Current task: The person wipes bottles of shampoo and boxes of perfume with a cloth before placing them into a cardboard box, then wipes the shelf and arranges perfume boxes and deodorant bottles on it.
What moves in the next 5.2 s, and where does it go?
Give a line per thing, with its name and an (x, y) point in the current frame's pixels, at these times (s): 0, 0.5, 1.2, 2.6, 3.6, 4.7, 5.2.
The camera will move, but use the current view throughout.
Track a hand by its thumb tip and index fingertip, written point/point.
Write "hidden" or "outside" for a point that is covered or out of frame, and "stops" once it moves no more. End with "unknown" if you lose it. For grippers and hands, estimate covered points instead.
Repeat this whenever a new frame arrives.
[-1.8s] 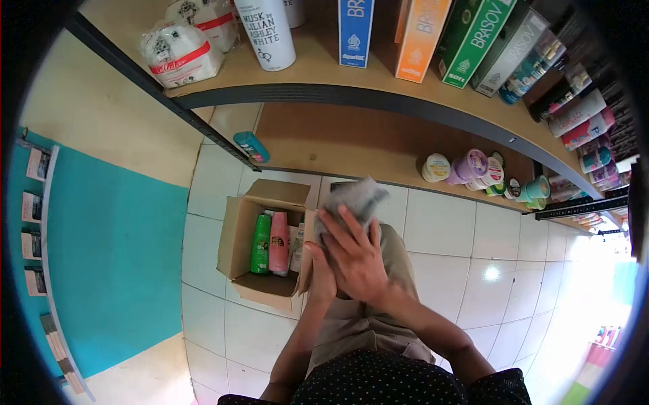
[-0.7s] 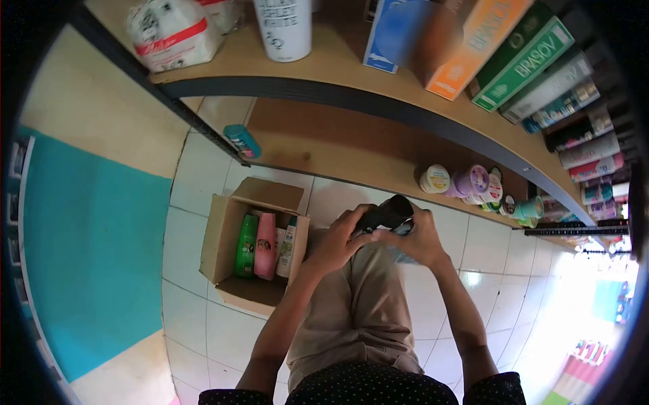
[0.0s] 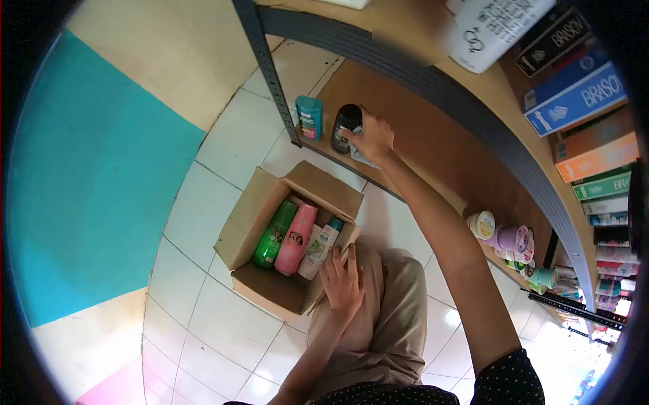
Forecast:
grey cloth: (361, 154) (366, 159) (417, 284) (384, 189) (400, 197) (500, 366) (458, 343)
pink shampoo bottle: (295, 240) (298, 232) (299, 245) (395, 159) (378, 147) stops
green shampoo bottle: (275, 234) (275, 234) (275, 234) (275, 234) (275, 234) (279, 227) (289, 237)
left hand: (360, 268)/(349, 246) (302, 236)/(292, 231) (306, 240)/(295, 227) (385, 172)/(379, 150) (301, 248)/(295, 229) (293, 247)/(274, 226) (295, 249)/(277, 225)
right hand: (343, 132)/(357, 110) (343, 137)/(356, 116) (434, 273)/(426, 256) (378, 171)/(389, 159) (394, 177)/(403, 162) unknown

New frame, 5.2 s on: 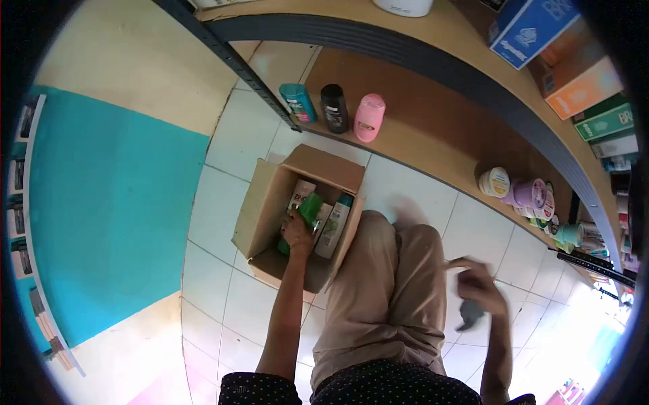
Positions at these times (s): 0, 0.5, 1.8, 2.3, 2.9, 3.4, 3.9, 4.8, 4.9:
grey cloth: (471, 312) (441, 276) (417, 168) (411, 169) (425, 206) (425, 259) (391, 245) (445, 188) (442, 175)
green shampoo bottle: (302, 220) (326, 228) (418, 133) (406, 132) stops
white and red Zinc bottle: (320, 221) (320, 221) (320, 221) (320, 221) (317, 217) (307, 228) (419, 242) (449, 170) (446, 155)
left hand: (310, 230)/(289, 210) (339, 221)/(325, 206) (377, 201)/(361, 175) (304, 230)/(291, 216) (322, 232)/(306, 219) (306, 221)/(297, 214) (355, 247)/(369, 219) (404, 220)/(395, 194) (368, 218)/(355, 194)
right hand: (454, 291)/(447, 272) (462, 265)/(454, 247) (405, 146)/(414, 138) (395, 146)/(406, 135) (421, 182)/(425, 174) (441, 247)/(419, 230) (374, 274)/(386, 232) (429, 180)/(442, 169) (430, 164)/(444, 155)

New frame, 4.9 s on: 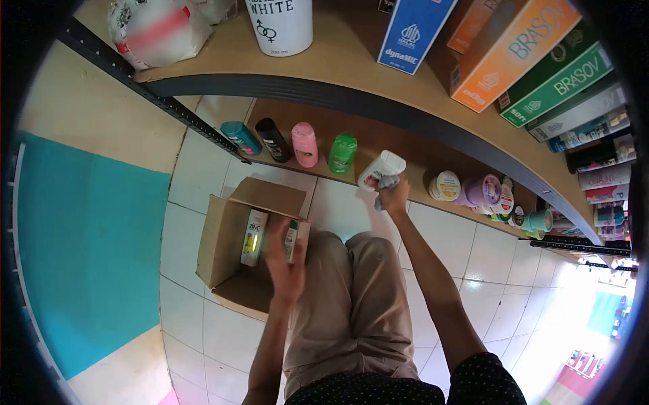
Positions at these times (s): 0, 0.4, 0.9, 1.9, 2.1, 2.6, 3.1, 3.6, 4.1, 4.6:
grey cloth: (384, 189) (377, 175) (376, 180) (379, 178) (384, 182) (427, 188) (438, 187) (418, 224) (377, 268) (406, 224)
white and red Zinc bottle: (381, 170) (369, 158) (369, 158) (370, 159) (378, 162) stops
white bottle with teal cap: (291, 241) (291, 241) (289, 243) (259, 250) (259, 249) (252, 251) (256, 251) (287, 256) (351, 257) (415, 195)
left hand: (301, 241)/(288, 221) (271, 257)/(262, 242) (293, 252)/(277, 241) (275, 255)/(258, 244) (272, 254)/(256, 242) (263, 257)/(243, 242) (265, 255)/(246, 241) (291, 263)/(272, 245) (339, 254)/(345, 243) (359, 237)/(343, 212)
right hand: (370, 180)/(384, 169) (360, 169)/(376, 157) (361, 175)/(373, 162) (366, 177)/(376, 162) (373, 181)/(381, 165) (426, 193)/(435, 167) (443, 192)/(440, 176) (421, 209)/(420, 203) (369, 273)/(383, 249) (398, 210)/(412, 196)

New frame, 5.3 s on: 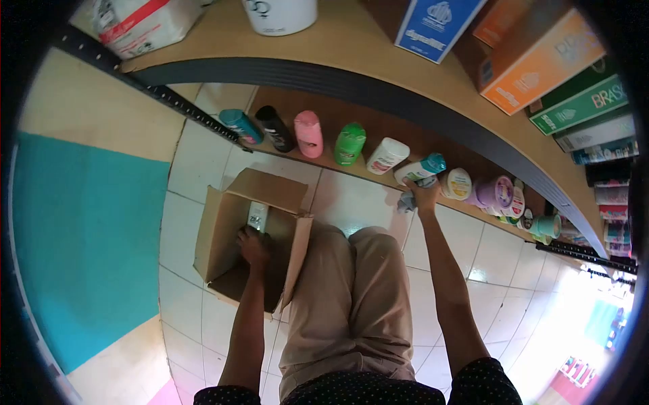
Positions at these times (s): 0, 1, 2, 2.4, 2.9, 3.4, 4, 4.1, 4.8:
white and yellow Zinc bottle: (255, 225) (319, 256) (445, 186) (439, 179) (437, 177) (438, 178) stops
left hand: (266, 236)/(245, 228) (302, 279)/(316, 261) (348, 283)/(346, 265) (430, 174)/(442, 144) (420, 171)/(437, 148) (417, 175)/(435, 144) unknown
right hand: (404, 180)/(416, 172) (325, 307)/(309, 286) (452, 196)/(463, 174) (449, 189)/(455, 163) (446, 185)/(453, 160) (450, 190)/(457, 159) unknown

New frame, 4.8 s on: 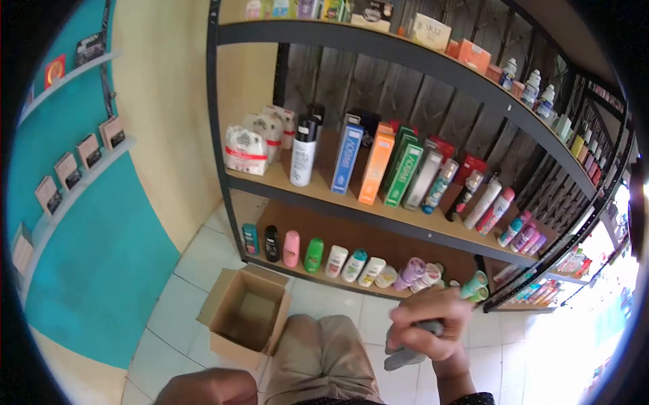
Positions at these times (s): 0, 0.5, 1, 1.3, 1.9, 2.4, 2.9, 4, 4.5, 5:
grey cloth: (411, 346) (374, 368) (363, 372) (360, 370) (359, 371) (357, 370) (358, 367) hidden (359, 372) (360, 370)
white cotton pack with red stripe: (245, 151) (249, 154) (243, 267) (255, 317) (263, 267) (263, 267) (263, 267) (263, 267) (263, 267) hidden
white cotton pack with red stripe: (264, 136) (264, 136) (264, 136) (264, 136) (264, 136) (260, 144) (246, 297) (258, 288) stops
white cotton pack with red stripe: (281, 125) (281, 125) (281, 125) (281, 125) (281, 125) (281, 125) (281, 125) (278, 123) (245, 201) (256, 304)
right hand: (396, 333)/(389, 307) (360, 343)/(354, 338) (351, 354)/(345, 354) (349, 353)/(342, 356) (348, 354)/(343, 358) (348, 353)/(342, 356) (349, 352)/(342, 356) (343, 348)/(339, 352) (350, 355)/(345, 357) (348, 353)/(343, 356)

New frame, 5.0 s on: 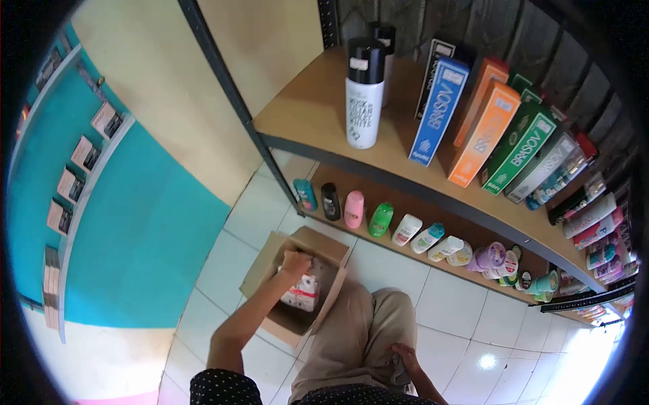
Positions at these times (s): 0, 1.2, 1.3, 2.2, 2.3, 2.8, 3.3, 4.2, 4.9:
white musk spray can with black cap: (364, 95) (317, 289) (317, 285) (320, 294) stops
white musk spray can with black cap: (384, 56) (384, 56) (384, 56) (315, 121) (301, 206) (310, 286) (306, 290) stops
blue Brasov perfume box: (438, 111) (438, 111) (438, 111) (438, 111) (438, 111) (438, 111) (436, 111) (294, 277) hidden
left hand: (300, 271)/(299, 268) (321, 297)/(307, 280) (319, 299)/(307, 280) (338, 141)/(314, 117) (315, 230)/(296, 201) (317, 302)/(299, 282) (432, 139)/(411, 95) (295, 281)/(288, 275) (423, 106)/(406, 80)

